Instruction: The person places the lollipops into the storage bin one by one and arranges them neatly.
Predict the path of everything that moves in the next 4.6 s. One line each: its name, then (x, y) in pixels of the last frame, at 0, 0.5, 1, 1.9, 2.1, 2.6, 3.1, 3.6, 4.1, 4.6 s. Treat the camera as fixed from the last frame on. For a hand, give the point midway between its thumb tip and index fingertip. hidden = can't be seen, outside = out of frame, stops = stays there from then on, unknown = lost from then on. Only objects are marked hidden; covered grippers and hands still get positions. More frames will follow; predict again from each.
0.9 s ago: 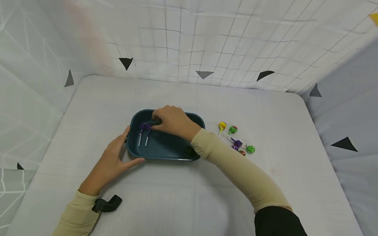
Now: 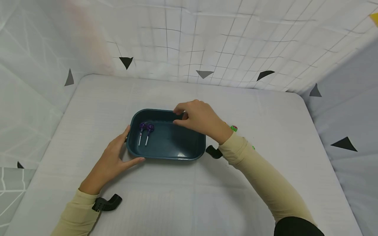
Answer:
right hand: (178, 119) (198, 121) (220, 128) (239, 149) (239, 150) (237, 150) (235, 150) (233, 150) (231, 150) (230, 146)

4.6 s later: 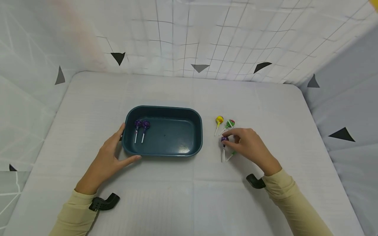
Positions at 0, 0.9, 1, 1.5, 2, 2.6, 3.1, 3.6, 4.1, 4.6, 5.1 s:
purple lollipop: (224, 146) (218, 130) (217, 129) (209, 124) (198, 122) (187, 120) (177, 119) (166, 118) (159, 120) (152, 123) (151, 129)
right hand: (227, 141) (221, 126) (220, 126) (212, 120) (200, 118) (190, 114) (179, 113) (168, 113) (160, 114) (153, 118) (152, 122)

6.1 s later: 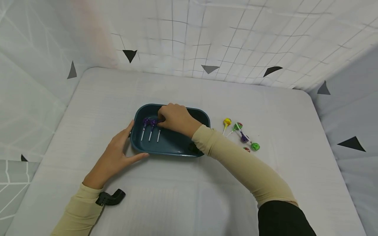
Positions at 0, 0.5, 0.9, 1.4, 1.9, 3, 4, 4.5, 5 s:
right hand: (163, 124) (163, 124) (163, 124) (163, 123) (164, 124) (177, 119) (213, 120) (232, 123) (246, 128)

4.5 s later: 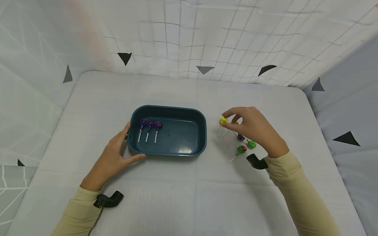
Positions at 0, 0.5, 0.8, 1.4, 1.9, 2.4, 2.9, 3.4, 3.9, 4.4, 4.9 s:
purple lollipop: (240, 136) (240, 136) (240, 136) (240, 136) (237, 136) (236, 140) (235, 140) (234, 137) (230, 130) (224, 126) (213, 124)
right hand: (227, 123) (241, 127) (247, 129) (249, 134) (243, 137) (240, 136) (238, 137) (237, 133) (234, 126) (227, 122) (216, 119)

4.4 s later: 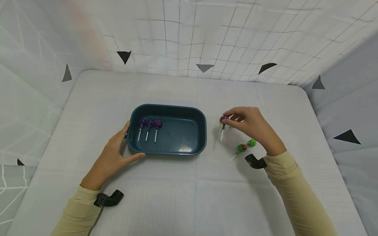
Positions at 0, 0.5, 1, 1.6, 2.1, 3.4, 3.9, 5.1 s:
purple lollipop: (223, 125) (213, 123) (203, 122) (191, 124) (182, 124) (168, 127) (165, 129) (164, 129)
right hand: (227, 121) (216, 118) (205, 118) (194, 120) (184, 120) (169, 122) (167, 123) (167, 124)

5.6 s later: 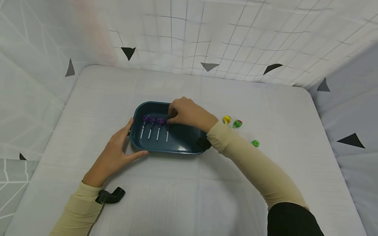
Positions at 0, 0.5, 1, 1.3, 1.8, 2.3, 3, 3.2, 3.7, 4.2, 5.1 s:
right hand: (173, 120) (184, 115) (201, 112) (214, 113) (228, 114) (232, 118) (230, 119) (229, 119) (229, 120) (230, 119) (227, 115)

